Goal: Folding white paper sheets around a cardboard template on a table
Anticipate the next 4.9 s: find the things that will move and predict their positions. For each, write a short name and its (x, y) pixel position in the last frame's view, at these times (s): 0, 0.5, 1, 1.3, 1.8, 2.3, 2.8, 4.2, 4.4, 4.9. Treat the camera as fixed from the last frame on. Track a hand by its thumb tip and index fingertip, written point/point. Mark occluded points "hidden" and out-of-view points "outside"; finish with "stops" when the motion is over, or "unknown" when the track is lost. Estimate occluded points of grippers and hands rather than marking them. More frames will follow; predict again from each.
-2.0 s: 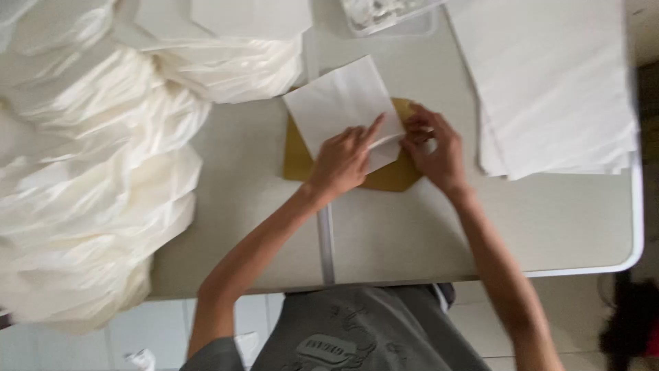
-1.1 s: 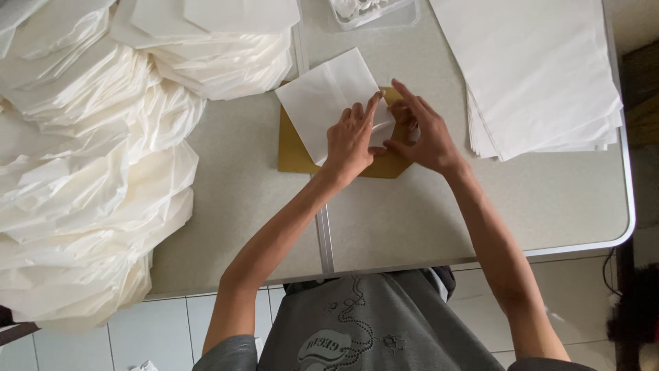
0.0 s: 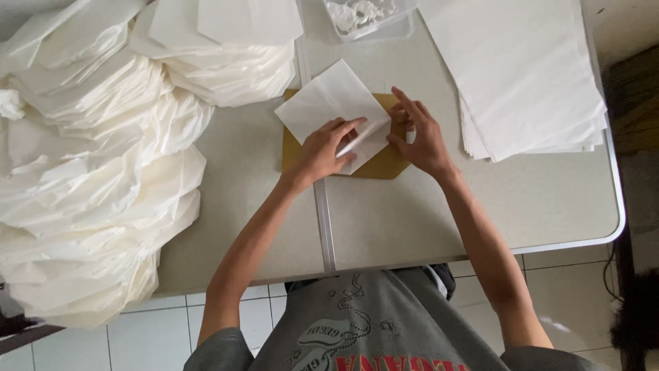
folded white paper bag: (336, 116) (332, 117) (328, 124) (329, 124) (330, 124) (329, 124) (324, 123) (329, 130) stops
left hand: (356, 157)/(365, 117) (357, 144)/(360, 121) (367, 158)/(365, 116) (370, 164)/(366, 112) (372, 166)/(366, 110) (374, 165)/(363, 114) (375, 153)/(355, 110) (363, 144)/(357, 113) stops
right hand: (390, 139)/(394, 89) (380, 145)/(385, 88) (388, 125)/(401, 74) (373, 162)/(382, 106) (365, 141)/(384, 76) (376, 110)/(405, 48) (384, 118)/(397, 75) (365, 178)/(391, 107) (390, 142)/(414, 92) (380, 157)/(398, 92)

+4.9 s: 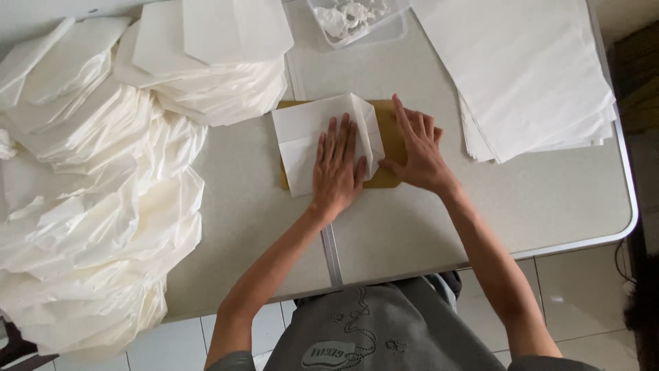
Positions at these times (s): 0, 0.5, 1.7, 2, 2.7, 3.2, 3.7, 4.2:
right hand: (380, 167)/(394, 100) (370, 138)/(392, 79) (369, 167)/(373, 88) (369, 114)/(383, 55) (364, 104)/(375, 54) (362, 102)/(380, 51) (368, 164)/(384, 98) (367, 134)/(387, 66)

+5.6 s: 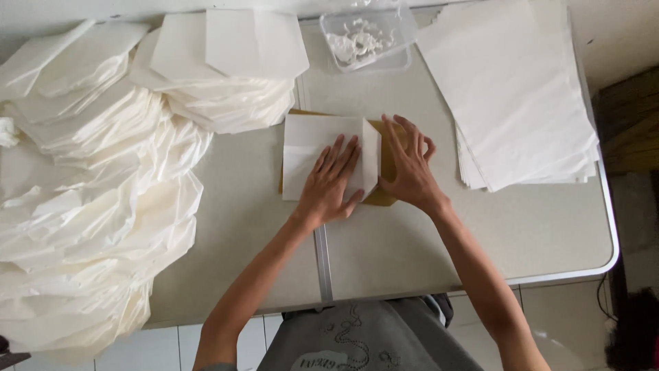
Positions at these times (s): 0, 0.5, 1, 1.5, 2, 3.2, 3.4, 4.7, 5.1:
folded white paper bag: (332, 160) (334, 164) (337, 155) (341, 157) (364, 136) (384, 165) (382, 166) stops
left hand: (363, 192)/(360, 148) (354, 193)/(367, 170) (368, 180)/(370, 172) (361, 172)/(362, 165) (335, 170)/(333, 136) (338, 172)/(329, 146) (339, 172)/(320, 137) (353, 182)/(339, 151) (341, 177)/(333, 149)
right hand: (380, 183)/(384, 118) (373, 194)/(398, 128) (380, 153)/(380, 114) (366, 118)/(366, 80) (374, 155)/(360, 135) (335, 151)/(344, 93) (331, 169)/(334, 100) (346, 129)/(356, 86) (340, 137)/(352, 88)

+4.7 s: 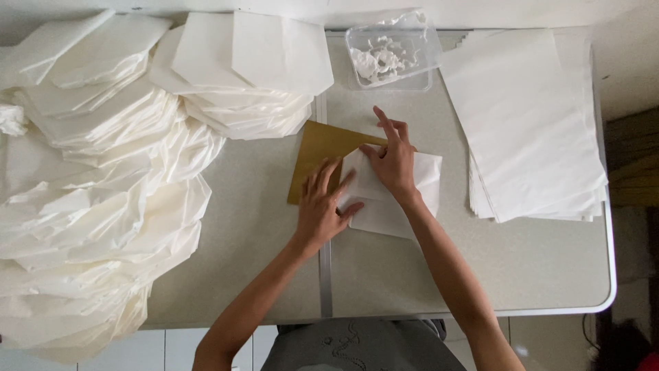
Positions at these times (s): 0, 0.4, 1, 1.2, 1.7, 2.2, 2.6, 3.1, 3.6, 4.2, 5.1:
left hand: (364, 204)/(353, 171) (352, 197)/(347, 168) (341, 181)/(335, 182) (345, 180)/(342, 173) (343, 179)/(346, 166) (343, 177)/(342, 167) (351, 196)/(350, 169) (352, 213)/(337, 186) (345, 186)/(333, 186) (351, 194)/(340, 172) (348, 190)/(353, 175)
right hand: (361, 148)/(376, 108) (354, 156)/(372, 110) (335, 206)/(347, 141) (337, 222)/(344, 149) (346, 199)/(353, 148) (346, 247)/(341, 162) (356, 158)/(366, 120) (342, 197)/(347, 137) (352, 171)/(354, 136) (353, 171)/(361, 127) (356, 166)/(372, 112)

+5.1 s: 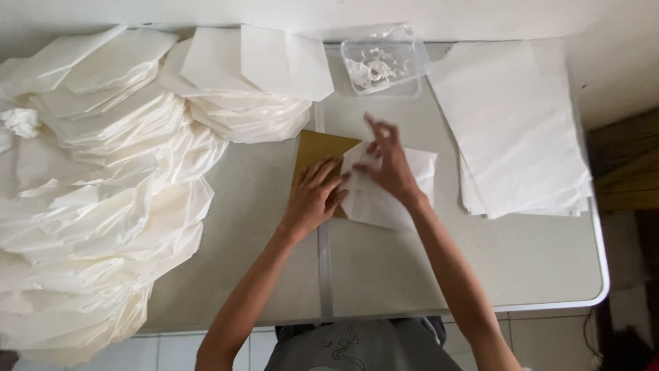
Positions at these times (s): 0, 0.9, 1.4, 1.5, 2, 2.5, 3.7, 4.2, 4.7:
folded white paper bag: (387, 185) (385, 194) (385, 195) (385, 194) (385, 193) (384, 195) (384, 189) (381, 203) (379, 205)
left hand: (346, 190)/(350, 175) (353, 188)/(340, 146) (352, 190)/(340, 146) (353, 189)/(340, 145) (354, 187)/(341, 147) (353, 187)/(342, 148) (345, 181)/(349, 156) (349, 194)/(336, 156) (343, 223)/(342, 148)
right hand: (353, 168)/(367, 116) (352, 166)/(373, 107) (341, 171)/(371, 109) (340, 176)/(368, 109) (345, 163)/(370, 108) (364, 143)/(375, 106) (352, 199)/(370, 142) (350, 176)/(369, 128) (346, 168)/(361, 114)

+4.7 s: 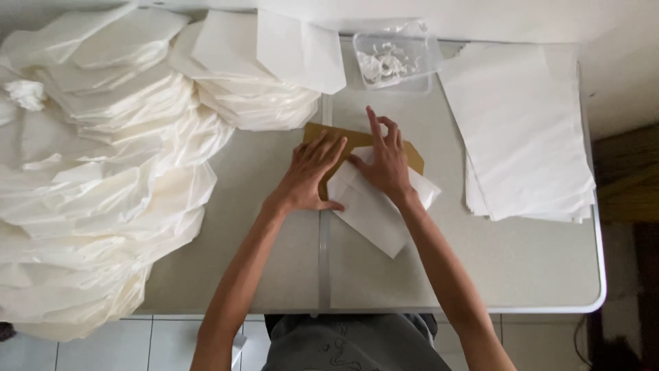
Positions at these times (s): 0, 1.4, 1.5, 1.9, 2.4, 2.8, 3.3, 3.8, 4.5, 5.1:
folded white paper bag: (382, 199) (374, 160) (384, 148) (375, 145) (368, 152) (376, 159) (386, 170) (383, 169) (369, 161) (368, 165)
left hand: (345, 215)/(348, 140) (364, 123)/(362, 122) (366, 117)/(372, 117) (357, 190)/(364, 157) (355, 200)/(358, 181) (352, 205)/(355, 181) (356, 214)/(350, 204) (353, 215)/(348, 205) (372, 222)/(366, 177) (363, 213)/(366, 181)
right hand: (350, 161)/(369, 107) (410, 133)/(450, 75) (421, 123)/(480, 73) (403, 182)/(390, 157) (372, 196)/(376, 164) (366, 189)/(368, 151) (351, 186)/(367, 132) (345, 149)/(379, 86) (364, 184)/(378, 144) (397, 149)/(404, 117)

